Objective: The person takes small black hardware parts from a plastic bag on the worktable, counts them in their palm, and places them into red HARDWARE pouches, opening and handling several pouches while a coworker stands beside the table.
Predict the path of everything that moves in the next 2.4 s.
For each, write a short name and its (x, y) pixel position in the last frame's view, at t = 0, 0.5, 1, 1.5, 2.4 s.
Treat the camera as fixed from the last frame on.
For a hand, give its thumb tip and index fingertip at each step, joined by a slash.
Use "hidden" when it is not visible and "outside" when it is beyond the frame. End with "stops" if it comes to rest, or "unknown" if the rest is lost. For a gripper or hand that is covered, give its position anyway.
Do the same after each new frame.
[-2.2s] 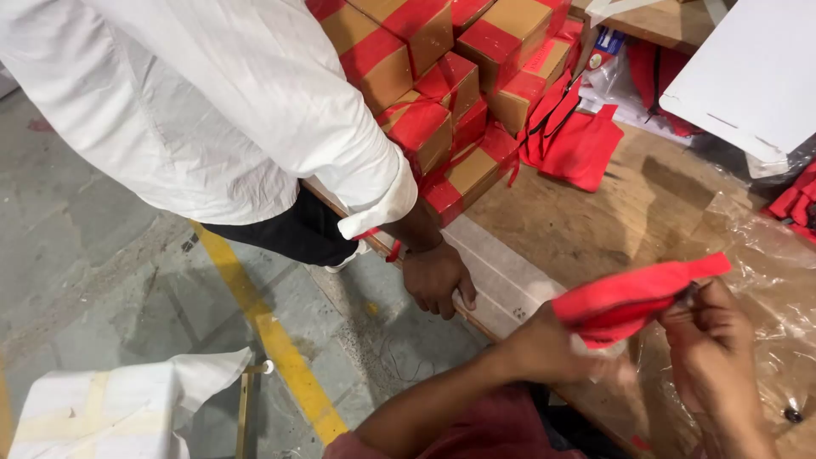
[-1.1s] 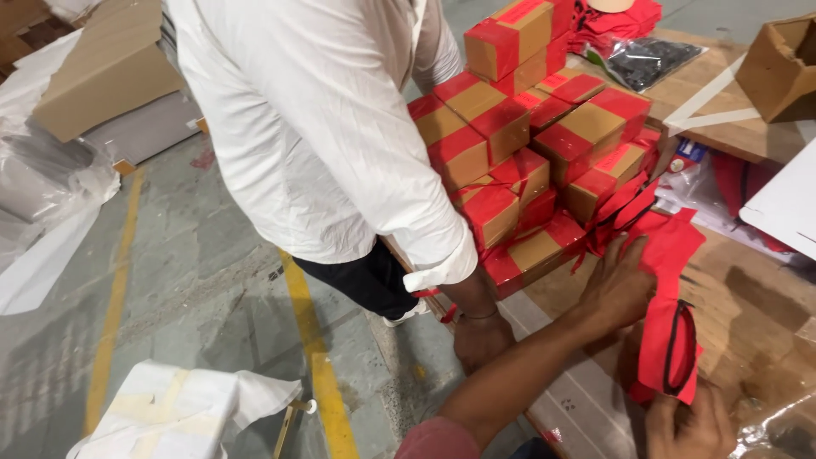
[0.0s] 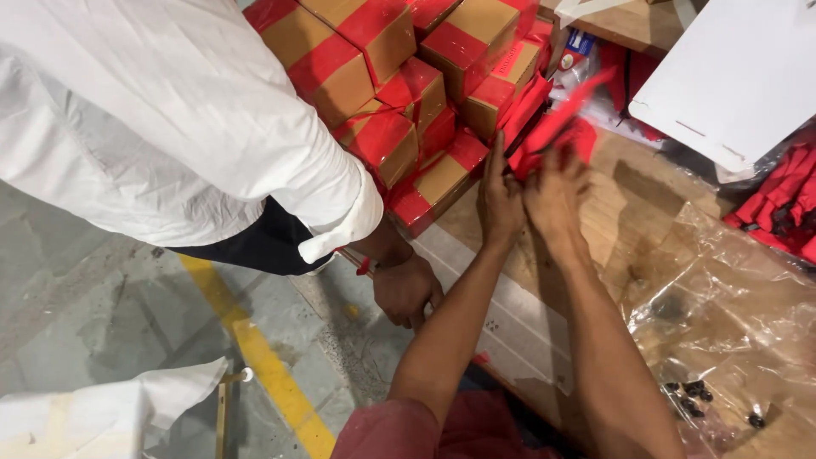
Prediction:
stack of red HARDWARE pouches: (533, 117) (538, 131) (522, 152) (532, 149) (532, 149)
clear plastic bag: (727, 325) (727, 325) (727, 325) (782, 332) (785, 335)
handful of small black hardware parts: (691, 395) (677, 380) (664, 367) (670, 366) (664, 352)
left hand: (511, 181)/(496, 127) (506, 179)/(504, 129) (484, 184)/(489, 131) (647, 357)/(638, 267) (628, 346)/(635, 321)
right hand: (535, 180)/(546, 156) (573, 207)/(560, 177) (700, 405)/(679, 366) (666, 386)/(685, 358) (662, 381)/(681, 335)

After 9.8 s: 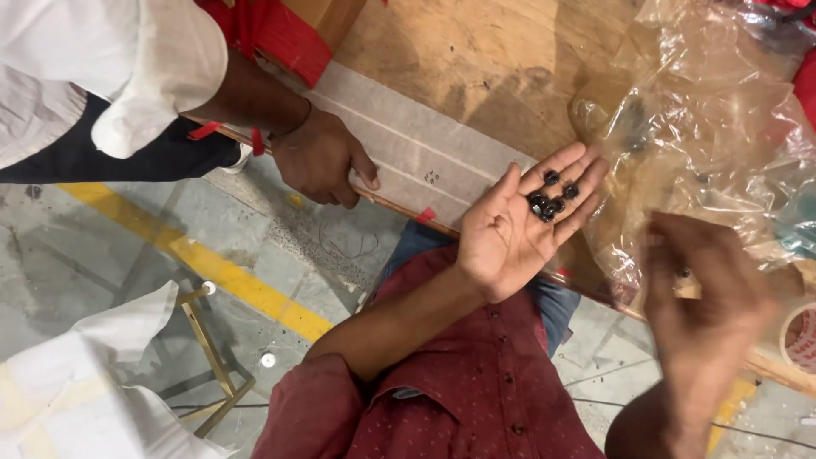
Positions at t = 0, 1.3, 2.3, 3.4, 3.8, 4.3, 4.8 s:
handful of small black hardware parts: (549, 198) (541, 200) (540, 210) (540, 218) (539, 217) (547, 223) (600, 251)
left hand: (512, 163)/(581, 147) (493, 158)/(576, 139) (485, 162)/(575, 141) (490, 164)/(576, 144) (490, 164)/(574, 143) (501, 166)/(588, 147) (666, 235)/(680, 257)
right hand: (663, 243)/(661, 216) (536, 244)/(542, 212) (537, 251)/(556, 227) (553, 244)/(547, 218) (597, 231)/(591, 221) (660, 243)/(634, 208) (655, 237)/(618, 206)

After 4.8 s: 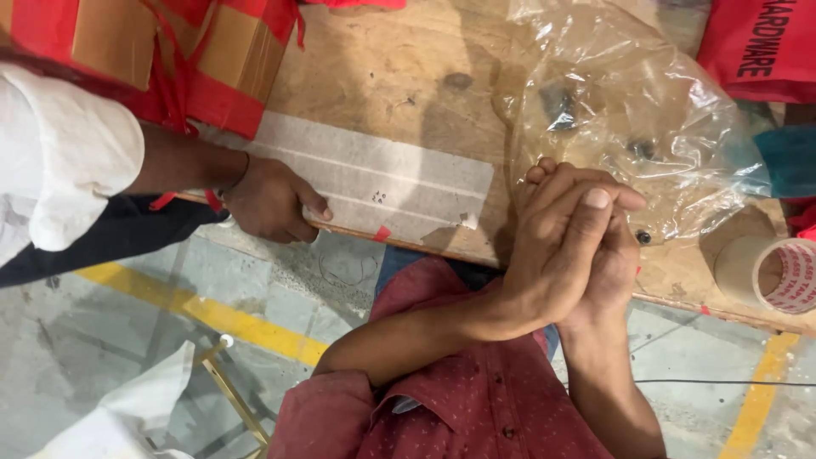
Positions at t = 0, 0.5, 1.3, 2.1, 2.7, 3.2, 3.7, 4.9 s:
red HARDWARE zip pouch: hidden hidden outside (497, 91) (461, 164) (463, 136) (464, 114) (457, 33)
handful of small black hardware parts: (556, 220) (614, 234) (620, 258) hidden hidden (568, 158) (503, 160) hidden
left hand: (595, 194)/(627, 210) outside outside (527, 157)/(512, 114) (410, 171)/(415, 103) (422, 155)/(434, 108) (446, 145)/(442, 85) (428, 25)/outside
right hand: (607, 194)/(564, 172) (658, 213)/(634, 198) (662, 238)/(635, 228) (508, 170)/(498, 161) (562, 119)/(576, 127) (559, 103)/(549, 124) (539, 107)/(493, 127) (517, 132)/(517, 78)

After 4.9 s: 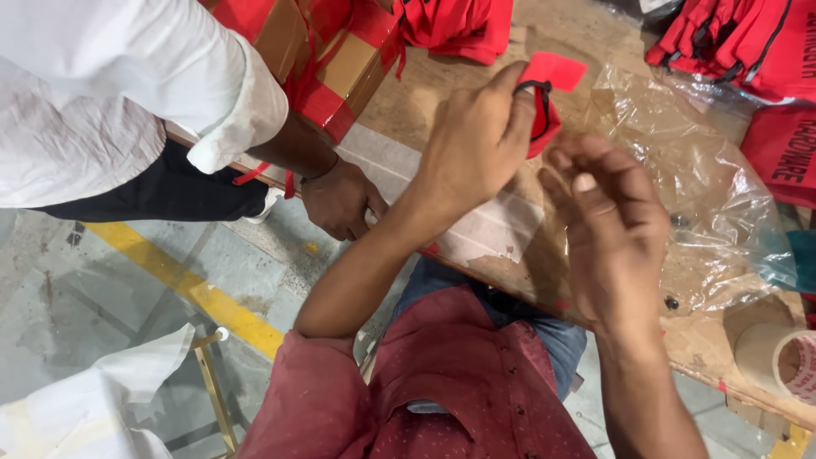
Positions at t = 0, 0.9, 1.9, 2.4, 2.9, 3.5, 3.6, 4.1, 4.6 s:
red HARDWARE zip pouch: (544, 99) (616, 12) hidden hidden hidden hidden hidden hidden hidden
stack of red HARDWARE pouches: (456, 28) outside (506, 33) stops
clear plastic bag: (682, 191) (682, 191) (682, 191) (686, 175) (643, 181) (692, 215) (700, 206) (658, 180) (648, 165)
left hand: (527, 89)/(528, 64) outside (585, 204)/(591, 154) (621, 164)/(611, 147) (556, 215)/(569, 142) (651, 197)/(683, 187) (652, 182)/(675, 172) (536, 160)/(555, 142) (640, 251)/(658, 226)
right hand: (584, 181)/(588, 142) (585, 59)/(625, 8) (649, 292)/(640, 272) (654, 218)/(656, 186) (621, 213)/(612, 167) (675, 200)/(670, 188) (660, 206)/(658, 182) (679, 190)/(664, 185) (735, 200)/(713, 209)

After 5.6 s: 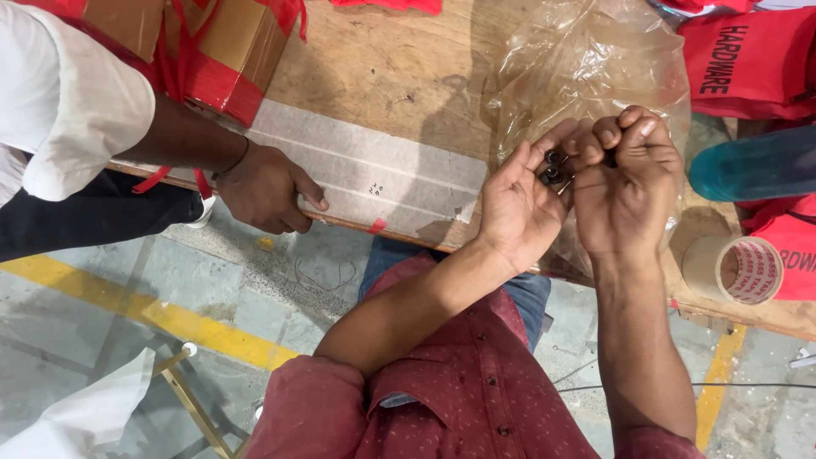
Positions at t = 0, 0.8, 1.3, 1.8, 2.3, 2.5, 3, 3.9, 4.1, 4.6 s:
handful of small black hardware parts: (553, 170) (552, 175) (531, 173) (524, 174) (515, 177) stops
few small black hardware parts: (609, 158) (624, 154) hidden hidden hidden hidden hidden (594, 183) (591, 186) (578, 163)
left hand: (522, 136)/(573, 122) (554, 169)/(568, 131) (481, 140)/(546, 123) (471, 139)/(544, 120) (463, 141)/(535, 121) (459, 141)/(523, 129) (460, 144)/(528, 124) (459, 143)/(531, 124) (459, 142)/(534, 124) (466, 144)/(528, 127)
right hand: (647, 120)/(623, 123) (652, 138)/(614, 144) (593, 179)/(557, 188) (619, 159)/(574, 154) (564, 182)/(541, 168) (528, 179)/(508, 170) (585, 151)/(547, 161) (629, 145)/(584, 178) (625, 143)/(585, 189) (599, 155)/(569, 158)

